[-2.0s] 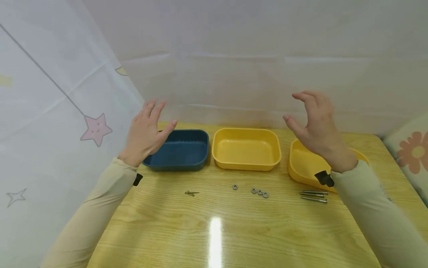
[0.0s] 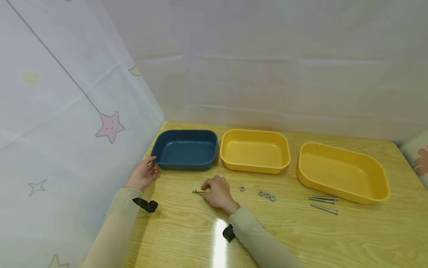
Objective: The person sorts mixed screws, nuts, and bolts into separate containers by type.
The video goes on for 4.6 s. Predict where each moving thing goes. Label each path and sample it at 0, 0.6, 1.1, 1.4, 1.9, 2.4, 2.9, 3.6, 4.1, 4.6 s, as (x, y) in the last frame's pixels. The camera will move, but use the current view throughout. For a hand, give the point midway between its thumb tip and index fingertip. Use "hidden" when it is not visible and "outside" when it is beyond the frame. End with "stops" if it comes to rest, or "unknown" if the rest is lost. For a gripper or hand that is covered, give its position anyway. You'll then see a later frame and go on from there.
small dark screw: (200, 192) (200, 192) (199, 192) (199, 192) (200, 190) (200, 188) (199, 184) (200, 165) (200, 160) (199, 160)
right hand: (197, 192) (197, 194) (198, 195) (198, 194) (198, 192) (198, 191) (198, 186) (199, 167) (199, 162) (198, 161)

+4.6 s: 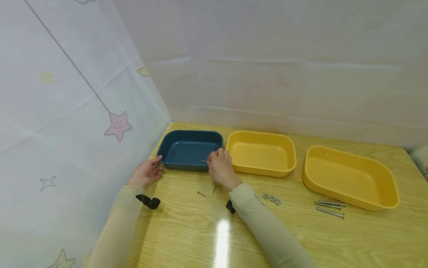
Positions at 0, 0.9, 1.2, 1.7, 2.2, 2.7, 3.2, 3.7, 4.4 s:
right hand: (203, 162) (204, 161) (205, 158) (206, 155) (208, 172) (209, 184) (210, 187) (210, 188) (212, 190)

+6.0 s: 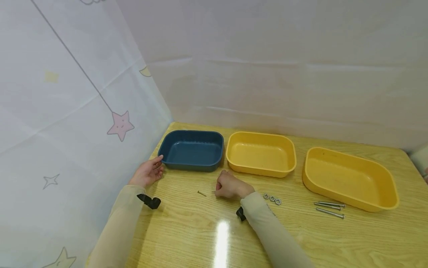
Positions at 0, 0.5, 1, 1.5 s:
small dark screw: (214, 191) (214, 191) (214, 180) (211, 167)
right hand: (213, 194) (212, 193) (212, 181) (210, 169)

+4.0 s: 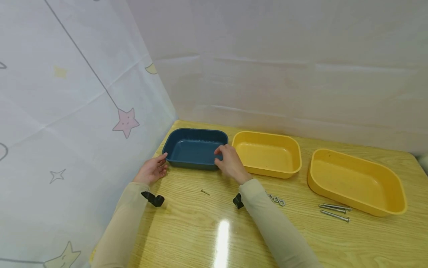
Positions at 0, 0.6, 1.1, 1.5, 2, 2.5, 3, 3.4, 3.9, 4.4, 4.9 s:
small dark screw: (205, 192) (205, 192) (205, 192) (205, 192) (204, 192) (204, 193) (203, 194) (204, 195) (204, 195) (207, 191) (212, 181)
right hand: (209, 157) (209, 153) (204, 167) (200, 185) (201, 195) (202, 197) (203, 198) (204, 198) (202, 198) (204, 195) (210, 183)

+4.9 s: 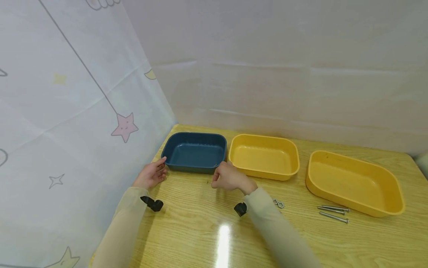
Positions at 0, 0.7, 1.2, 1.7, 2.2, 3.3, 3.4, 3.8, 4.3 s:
small dark screw: (210, 183) (214, 170) (213, 160) (214, 157) (211, 159) hidden hidden (214, 159) (214, 159)
right hand: (208, 186) (212, 174) (211, 165) (211, 161) (208, 163) (207, 165) (208, 165) (211, 163) (223, 155)

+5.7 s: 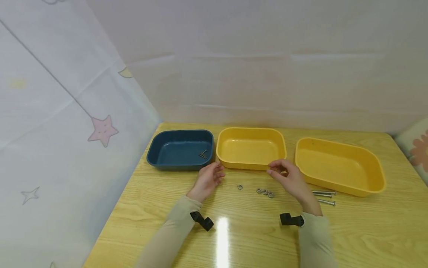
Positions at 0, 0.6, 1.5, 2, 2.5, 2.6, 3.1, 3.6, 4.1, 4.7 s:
silver hex nut: (271, 194) (271, 194) (270, 194) (270, 194) (271, 194) (271, 194) (272, 193) (274, 191) (280, 176) (279, 159)
right hand: (263, 169) (268, 194) (265, 197) (265, 197) (266, 196) (266, 196) (267, 196) (268, 193) (273, 177) (273, 161)

